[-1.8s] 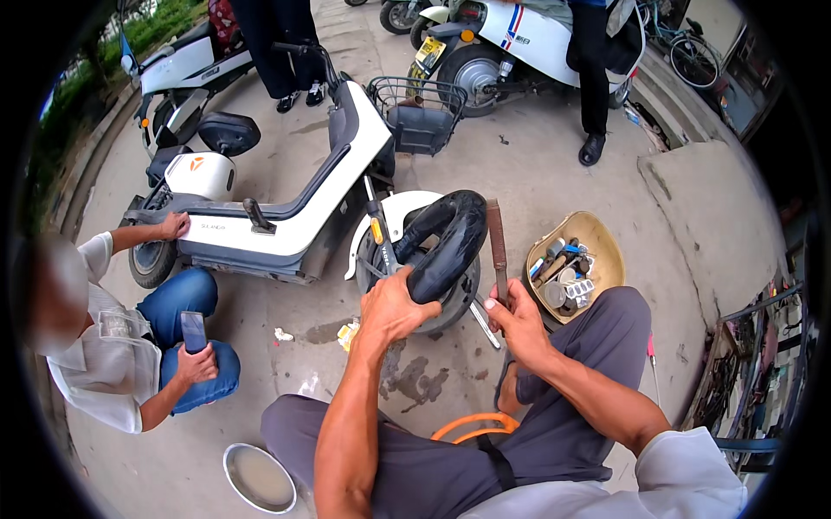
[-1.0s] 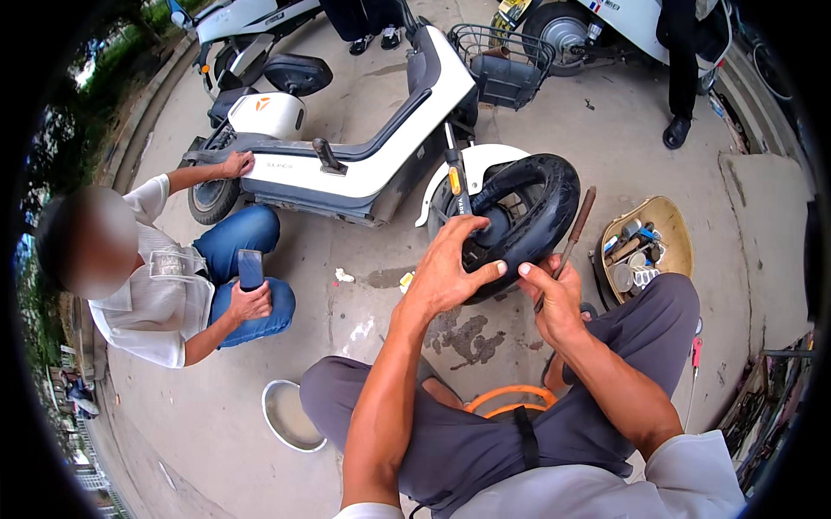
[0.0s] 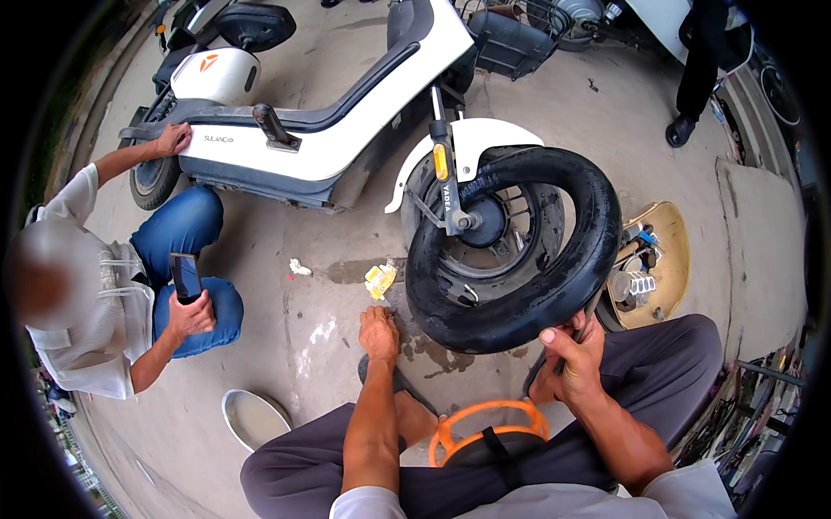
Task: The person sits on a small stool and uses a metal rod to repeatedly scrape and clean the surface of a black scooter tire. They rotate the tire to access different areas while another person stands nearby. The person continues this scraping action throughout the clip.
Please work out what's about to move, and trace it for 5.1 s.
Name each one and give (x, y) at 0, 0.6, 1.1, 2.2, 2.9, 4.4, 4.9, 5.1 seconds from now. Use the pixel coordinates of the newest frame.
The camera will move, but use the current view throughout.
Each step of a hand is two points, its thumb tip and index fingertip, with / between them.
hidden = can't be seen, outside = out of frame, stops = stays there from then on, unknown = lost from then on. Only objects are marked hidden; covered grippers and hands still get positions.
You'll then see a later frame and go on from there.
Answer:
rusty metal file: (584, 320) (569, 309) (571, 322) (568, 319) (569, 320) (581, 296) (567, 287) (567, 287)
black rubber inner tube: (526, 253) (525, 266) (525, 272) (521, 271) (524, 271) (537, 269) (526, 268) (528, 267)
small metal valve tool: hidden (412, 269) (454, 291) (453, 286) (453, 287) (448, 282) (443, 276) (440, 278)
left hand: (391, 318)/(385, 315) (424, 268)/(414, 258) (453, 282)/(452, 278) (456, 280)/(456, 271) (456, 281)/(461, 267) (449, 274)/(454, 264) (451, 274)/(443, 265) (438, 269)/(445, 260)
right hand: (542, 336)/(579, 323) (522, 338)/(549, 326) (532, 346)/(558, 334) (527, 349)/(549, 332) (527, 348)/(554, 337) (525, 339)/(556, 327) (504, 339)/(536, 325) (507, 336)/(538, 323)

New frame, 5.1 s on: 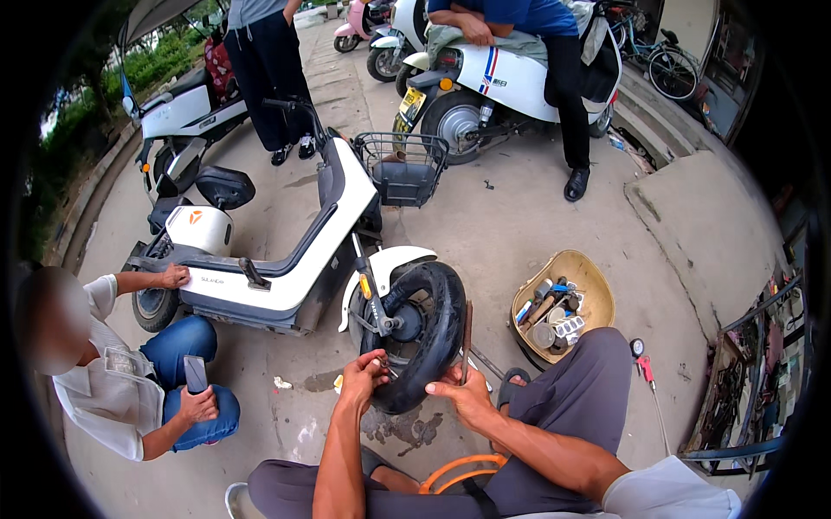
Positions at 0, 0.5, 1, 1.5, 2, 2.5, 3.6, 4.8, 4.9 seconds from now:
rusty metal file: (466, 343) (465, 343) (463, 346) (464, 347) (464, 346) (464, 346) (462, 348) (470, 359) (468, 356)

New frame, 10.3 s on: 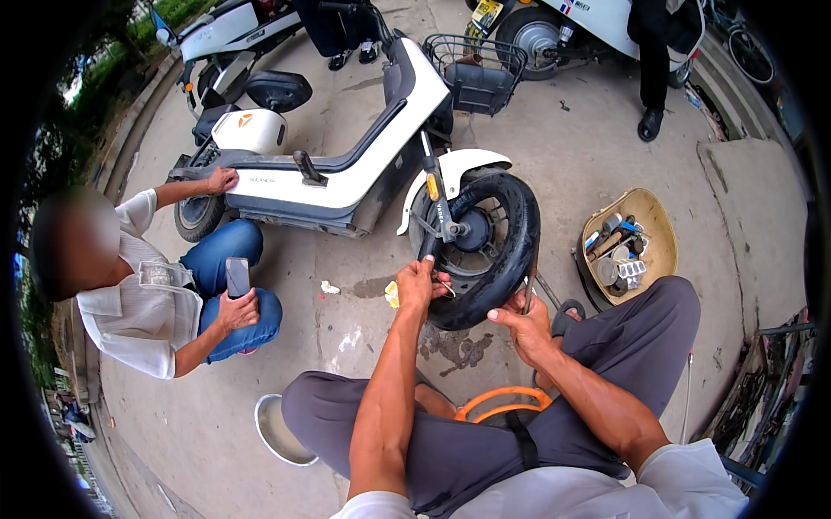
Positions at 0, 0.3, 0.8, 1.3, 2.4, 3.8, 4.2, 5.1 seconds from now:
rusty metal file: (531, 278) (533, 270) (537, 269) (542, 261) (531, 205) (548, 172) (547, 170) (535, 168)
black rubber inner tube: (491, 254) (489, 253) (490, 252) (494, 248) (480, 239) (492, 217) (493, 218) (477, 218)
small metal valve tool: (432, 272) (428, 275) (408, 276) hidden hidden hidden hidden hidden
left hand: (430, 255)/(431, 268) (426, 261)/(420, 271) (406, 271)/(398, 279) (427, 257)/(426, 262) (466, 295)/(463, 283) (475, 256)/(478, 251) (475, 257)/(485, 251) (471, 250)/(474, 241)
right hand: (492, 315)/(519, 303) (492, 311)/(520, 301) (495, 310)/(523, 302) (495, 299)/(525, 293) (499, 273)/(527, 255) (507, 199)/(535, 208) (506, 194)/(533, 205) (496, 195)/(527, 208)

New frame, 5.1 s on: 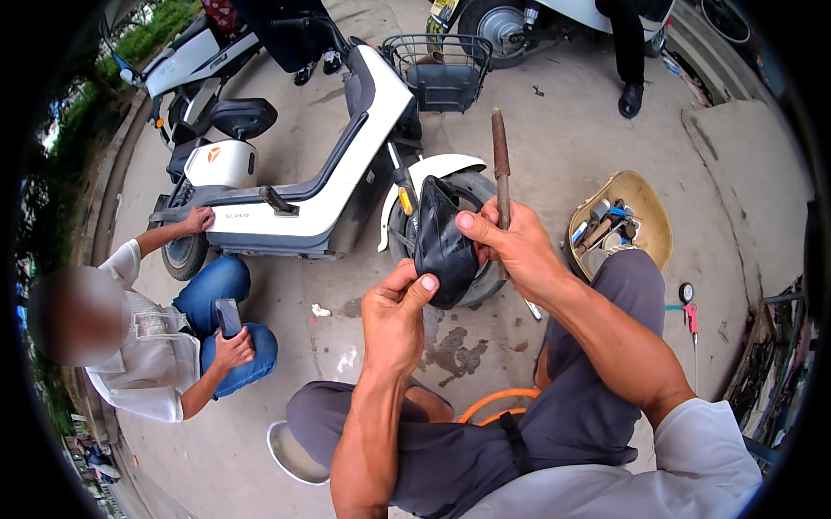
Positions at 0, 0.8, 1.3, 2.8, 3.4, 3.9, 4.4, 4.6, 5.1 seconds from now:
rusty metal file: (501, 179) (511, 197) (489, 170) (467, 206) (473, 220) (513, 161) (491, 214) (468, 233) (489, 224)
black rubber inner tube: (443, 243) (439, 230) (419, 250) (413, 274) (420, 308) (430, 267) (442, 293) stops
left hand: (440, 278)/(443, 267) (427, 283)/(464, 259) (395, 275)/(409, 261) (412, 294)/(406, 271) (402, 342)/(389, 321) (399, 302)/(389, 288) (443, 324)/(437, 300) (443, 335)/(442, 311) (448, 322)/(441, 304)
right hand: (461, 216)/(497, 223) (463, 228)/(495, 229) (460, 246)/(497, 245) (441, 268)/(472, 265) (459, 264)/(484, 264) (476, 206)/(493, 197) (478, 265)/(496, 265) (456, 287)/(485, 293) (454, 288)/(486, 284)

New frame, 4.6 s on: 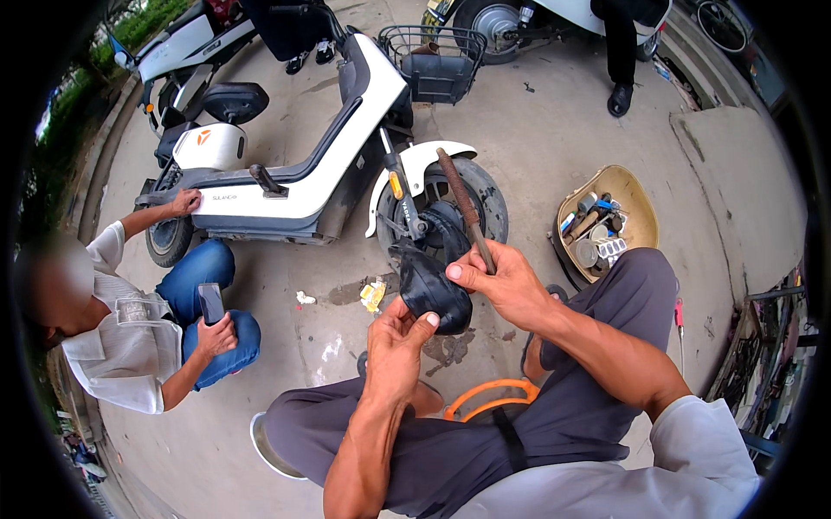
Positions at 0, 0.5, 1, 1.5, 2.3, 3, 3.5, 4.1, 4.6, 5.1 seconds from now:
rusty metal file: (466, 213) (486, 204) (492, 204) (473, 247) (436, 268) (458, 295) (439, 275) (449, 259) (451, 287) (434, 263)
left hand: (439, 316)/(437, 292) (444, 301)/(437, 284) (440, 290)/(442, 275) (436, 292)/(434, 271) (443, 287)/(441, 266) (447, 289)/(443, 268) (443, 287)/(440, 267) (443, 288)/(438, 263) (444, 287)/(442, 267) (445, 289)/(446, 269)
right hand: (453, 266)/(482, 274) (451, 268)/(482, 264) (455, 269)/(487, 264) (483, 307)/(500, 285) (477, 335)/(464, 289) (489, 352)/(476, 311) (478, 339)/(465, 297) (483, 325)/(471, 285) (483, 348)/(473, 307) (472, 325)/(459, 284)

